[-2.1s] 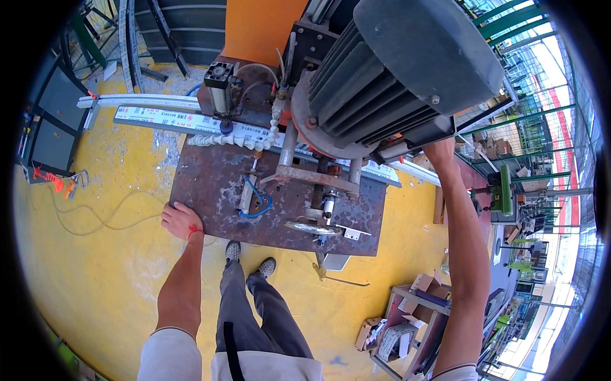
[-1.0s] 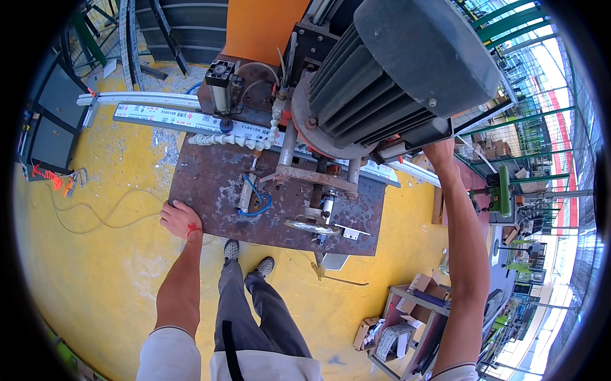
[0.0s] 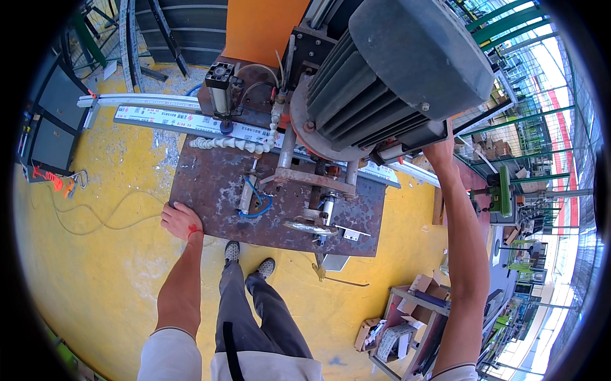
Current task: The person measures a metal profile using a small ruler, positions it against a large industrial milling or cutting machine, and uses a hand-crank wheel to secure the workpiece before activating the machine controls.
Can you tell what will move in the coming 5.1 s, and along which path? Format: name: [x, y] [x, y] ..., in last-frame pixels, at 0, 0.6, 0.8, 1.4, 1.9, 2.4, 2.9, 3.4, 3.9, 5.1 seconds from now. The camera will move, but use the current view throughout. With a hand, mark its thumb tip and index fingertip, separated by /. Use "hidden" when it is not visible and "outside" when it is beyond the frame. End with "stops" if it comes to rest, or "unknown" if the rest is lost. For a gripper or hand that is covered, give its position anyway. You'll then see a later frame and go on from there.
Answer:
yellow air blow gun with long nozzle: [323, 275] [323, 275] [323, 275] [323, 275] [323, 275] [323, 275] [323, 275] [323, 275] [323, 275] [371, 287]
left hand: [175, 202]/[167, 203] [175, 202]/[167, 204] [175, 202]/[167, 204] [175, 203]/[167, 204] [174, 203]/[167, 205] [172, 202]/[164, 204] [172, 200]/[164, 203] [170, 201]/[164, 207] [170, 201]/[165, 208] [321, 337]/[317, 332]
right hand: [421, 129]/[425, 107] [421, 127]/[424, 107] [422, 127]/[424, 107] [422, 131]/[424, 111] [421, 132]/[421, 118] [429, 134]/[428, 114] [453, 131]/[451, 137] [464, 99]/[446, 104] [325, 287]/[331, 279] [365, 287]/[355, 293]

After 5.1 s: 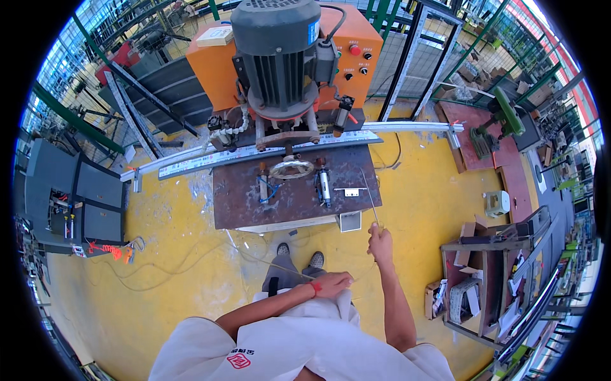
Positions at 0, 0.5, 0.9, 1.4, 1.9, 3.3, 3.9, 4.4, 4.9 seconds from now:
long aluminium profile with printed white film: [267, 150] [267, 150] [267, 150] [243, 154] [249, 159] [261, 166] [266, 161] [278, 166] [270, 153]
yellow air blow gun with long nozzle: [377, 225] [354, 242] [312, 226] [262, 235] [275, 208] [312, 214] [343, 240] [363, 268] [347, 253]
left hand: [350, 280]/[349, 281] [252, 226]/[253, 223] [203, 178]/[196, 181] [197, 175]/[203, 175] [196, 178]/[206, 175] [198, 175]/[203, 172] [196, 175]/[200, 170] [188, 190]/[197, 183] [203, 222]/[216, 218]
right hand: [372, 226]/[369, 236] [355, 239]/[357, 251] [313, 232]/[320, 244] [270, 238]/[285, 239] [279, 218]/[293, 219] [316, 220]/[331, 225] [342, 246]/[349, 246] [359, 262]/[361, 260] [340, 249]/[344, 244]

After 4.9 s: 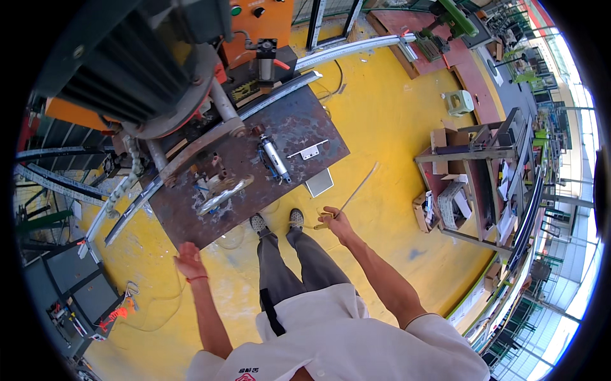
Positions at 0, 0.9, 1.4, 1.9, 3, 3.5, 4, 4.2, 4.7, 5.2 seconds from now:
long aluminium profile with printed white film: [196, 141] [196, 141] [196, 141] [200, 146] [225, 212] [239, 223] [236, 220] [239, 218] [231, 221] [231, 221]
yellow air blow gun with long nozzle: [329, 220] [321, 195] stops
small silver lock case with faceplate: [309, 151] [309, 151] [306, 155] [303, 104] [343, 155] [338, 174] [338, 166] [330, 145] [294, 232] [286, 234]
left hand: [170, 256]/[179, 244] [286, 238]/[289, 235] [206, 236]/[205, 233] [157, 183]/[172, 183] [178, 243]/[191, 241] [198, 247]/[212, 250] [197, 244]/[212, 245] [203, 244]/[218, 244] [287, 243]/[283, 234] [287, 246]/[281, 237]
right hand: [320, 217]/[321, 207] [338, 201]/[336, 190] [313, 158]/[306, 146] [299, 111]/[300, 103] [338, 154]/[335, 152] [336, 175]/[334, 172] [332, 173]/[332, 164] [324, 161]/[326, 151] [293, 234]/[278, 217] [293, 241]/[286, 229]

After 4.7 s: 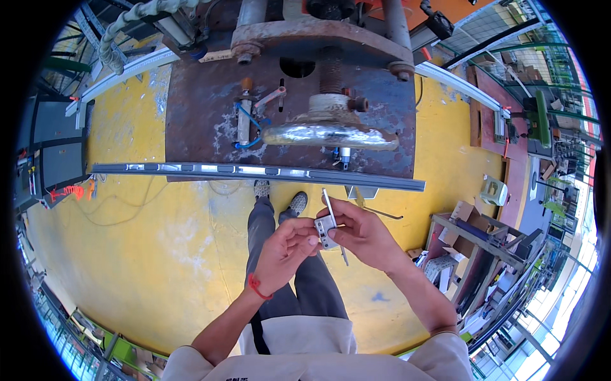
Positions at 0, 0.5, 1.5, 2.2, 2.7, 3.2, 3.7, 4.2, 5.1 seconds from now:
small silver lock case with faceplate: [327, 231] [314, 227] [299, 216] [289, 198] [282, 186] [288, 188] [290, 187] [289, 184] [265, 179]
left hand: [314, 239]/[313, 225] [309, 240]/[306, 225] [275, 214]/[268, 197] [264, 180]/[263, 170] [262, 183]/[261, 174] [260, 180]/[260, 171] [261, 180]/[260, 172] [260, 182]/[259, 174] [260, 188]/[261, 178]
right hand: [330, 234]/[323, 202] [320, 240]/[319, 220] [321, 226]/[325, 216] [321, 188]/[324, 173] [320, 192]/[318, 179] [320, 193]/[318, 178] [324, 188]/[323, 171] [332, 190]/[329, 174] [331, 179]/[331, 176]

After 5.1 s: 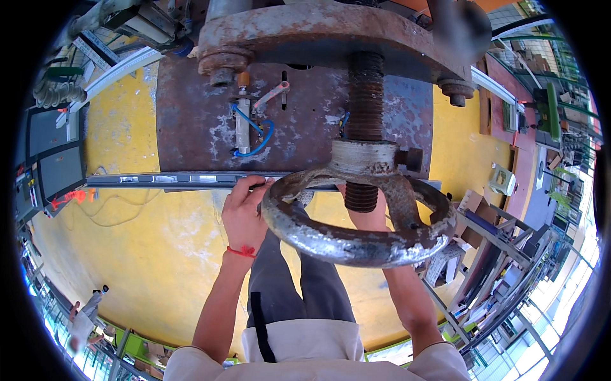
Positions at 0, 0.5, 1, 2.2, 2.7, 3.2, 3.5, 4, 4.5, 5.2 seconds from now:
long aluminium profile with printed white film: [260, 180] [261, 180] [264, 179] [271, 191] [273, 191] [271, 189] [270, 188] [264, 179] stops
left hand: [267, 197]/[268, 185] [268, 189]/[270, 185] [262, 191]/[266, 184] [262, 206]/[263, 179] [261, 203]/[259, 178] [260, 200]/[259, 177] [258, 204]/[258, 179] [254, 184]/[256, 174] stops
right hand: [344, 183]/[346, 180] [346, 181]/[346, 165] [344, 185]/[342, 175] [325, 185]/[326, 184] [328, 210]/[329, 178] [327, 209]/[328, 178] [328, 206]/[329, 177] [327, 194]/[328, 178] [329, 193]/[324, 184] [326, 193]/[324, 182]

